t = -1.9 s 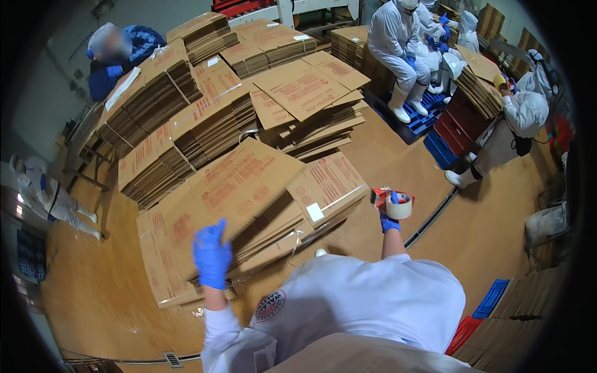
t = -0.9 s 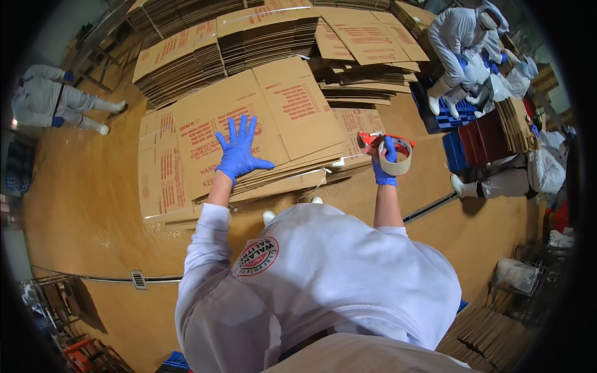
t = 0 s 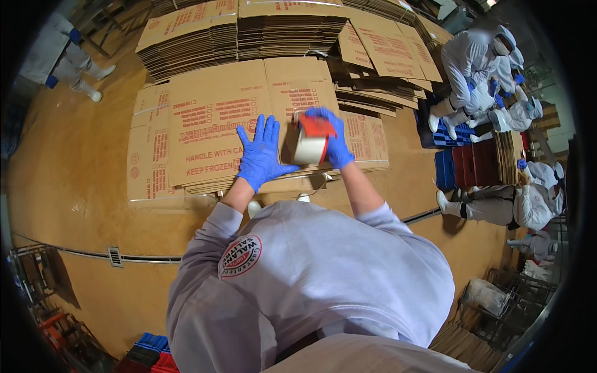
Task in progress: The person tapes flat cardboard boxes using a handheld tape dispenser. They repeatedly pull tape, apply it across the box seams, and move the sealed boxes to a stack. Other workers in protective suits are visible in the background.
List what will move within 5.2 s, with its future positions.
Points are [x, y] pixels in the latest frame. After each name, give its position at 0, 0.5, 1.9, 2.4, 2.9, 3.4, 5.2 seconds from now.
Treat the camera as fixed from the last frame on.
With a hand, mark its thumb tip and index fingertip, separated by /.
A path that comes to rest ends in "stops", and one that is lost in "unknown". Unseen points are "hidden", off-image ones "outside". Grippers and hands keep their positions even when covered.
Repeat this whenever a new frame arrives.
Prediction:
red handheld tape dispenser: [312, 139] [311, 107] [365, 153] [414, 230] [412, 257] [415, 249] [220, 116]
flat printed cardboard box: [252, 121] [252, 121] [274, 73] [424, 42] [392, 40] [408, 51] [392, 48]
left hand: [296, 167]/[275, 123] [293, 105]/[299, 87] [167, 120]/[162, 106] [372, 13]/[371, 12] [348, 33]/[345, 27] [374, 63]/[363, 45] [250, 184]/[212, 160]
right hand: [312, 120]/[309, 114] [311, 102]/[307, 104] [362, 152]/[356, 142] [416, 223]/[414, 216] [418, 253]/[416, 247] [421, 242]/[419, 236] [214, 101]/[212, 96]

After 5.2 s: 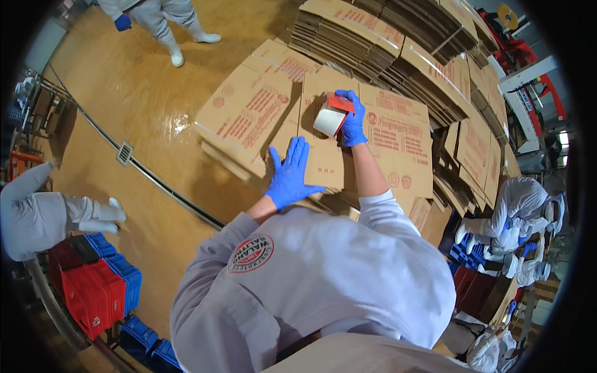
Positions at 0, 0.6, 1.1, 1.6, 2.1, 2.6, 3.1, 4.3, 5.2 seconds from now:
red handheld tape dispenser: [333, 115] [342, 151] [350, 109] [425, 193] [463, 238] [432, 208] [393, 135] [376, 193] [389, 121]
flat printed cardboard box: [368, 138] [368, 138] [368, 138] [366, 127] [386, 119] [345, 137] stops
left hand: [321, 186]/[304, 144] [304, 162]/[308, 132] [331, 119]/[339, 102] [367, 179]/[378, 145] [373, 115]/[389, 108] [368, 175]/[372, 124] [360, 191]/[361, 154] [352, 195]/[356, 158] [271, 241]/[262, 229]
right hand: [337, 99]/[338, 93] [345, 136]/[340, 133] [347, 114]/[349, 112] [417, 185]/[426, 176] [461, 219]/[467, 216] [425, 195]/[438, 191] [402, 122]/[401, 117] [393, 175]/[388, 169] [398, 126]/[394, 120]

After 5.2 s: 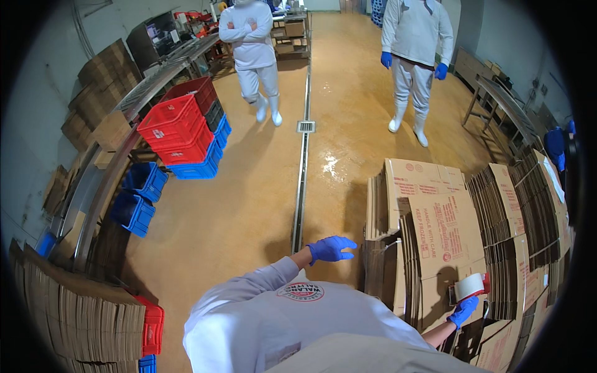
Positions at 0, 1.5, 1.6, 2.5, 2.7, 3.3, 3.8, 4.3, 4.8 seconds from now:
left hand: [350, 256]/[354, 245] [334, 246]/[335, 237] [326, 245]/[325, 238] [290, 252]/[286, 252] [287, 253]/[281, 251] [279, 254]/[271, 255] [276, 257]/[271, 258] stops

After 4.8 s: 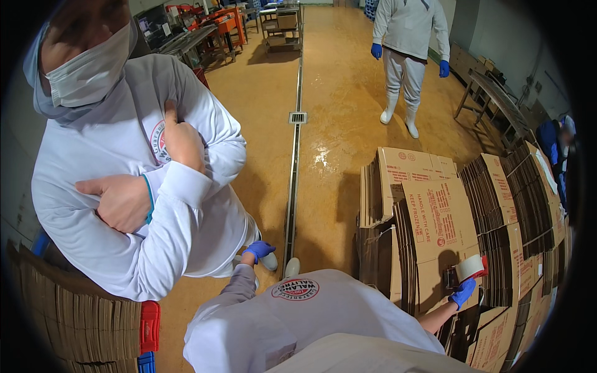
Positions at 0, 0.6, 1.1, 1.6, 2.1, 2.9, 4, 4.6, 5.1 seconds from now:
left hand: [274, 248]/[270, 248] [276, 249]/[272, 249] [276, 249]/[271, 250] [279, 248]/[273, 251] [277, 250]/[270, 253] [273, 253]/[265, 256] [274, 234]/[269, 245] [272, 239]/[266, 243] [275, 245]/[270, 247]

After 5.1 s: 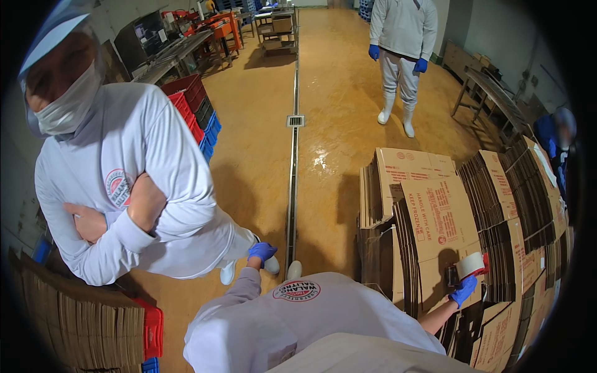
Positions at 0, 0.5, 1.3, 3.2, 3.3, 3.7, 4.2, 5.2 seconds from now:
red handheld tape dispenser: [468, 266] [468, 268] [466, 268] [459, 277] [451, 291] [421, 305] [419, 308] [411, 366]
flat printed cardboard box: [443, 239] [443, 239] [443, 239] [443, 239] [443, 239] [443, 239] [448, 246] [506, 269]
left hand: [276, 248]/[271, 250] [280, 250]/[273, 252] [282, 257]/[275, 257] [465, 258]/[459, 276] [447, 285]/[457, 287] [451, 284]/[460, 286] [455, 214]/[461, 206] [487, 196]/[491, 191]
right hand: [469, 277]/[467, 275] [466, 276]/[466, 274] [466, 273]/[463, 273] [460, 279]/[451, 286] [455, 289]/[448, 295] [426, 306]/[430, 302] [430, 302]/[433, 304] [413, 363]/[421, 362]

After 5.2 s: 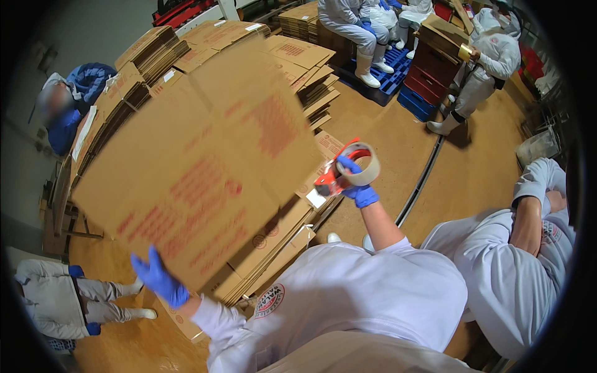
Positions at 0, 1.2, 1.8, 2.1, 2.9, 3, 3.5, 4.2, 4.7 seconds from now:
red handheld tape dispenser: [348, 168] [396, 177] [382, 159] [296, 184] [321, 208] [330, 175] [347, 177] [322, 192] [240, 194]
flat printed cardboard box: [201, 168] [279, 65] stops
left hand: [149, 248]/[140, 241] [281, 113]/[270, 90] [280, 102]/[270, 90] [274, 97]/[266, 86] [162, 120]/[173, 111] [178, 119]/[174, 114] [269, 253]/[229, 222] [273, 240]/[238, 216] [274, 258]/[227, 238]
right hand: [346, 170]/[336, 160] [387, 173]/[391, 168] [371, 170]/[366, 153] [288, 165]/[279, 155] [309, 201]/[286, 206] [314, 188]/[299, 186] [338, 173]/[338, 170] [315, 191]/[310, 185] [230, 199]/[219, 189]

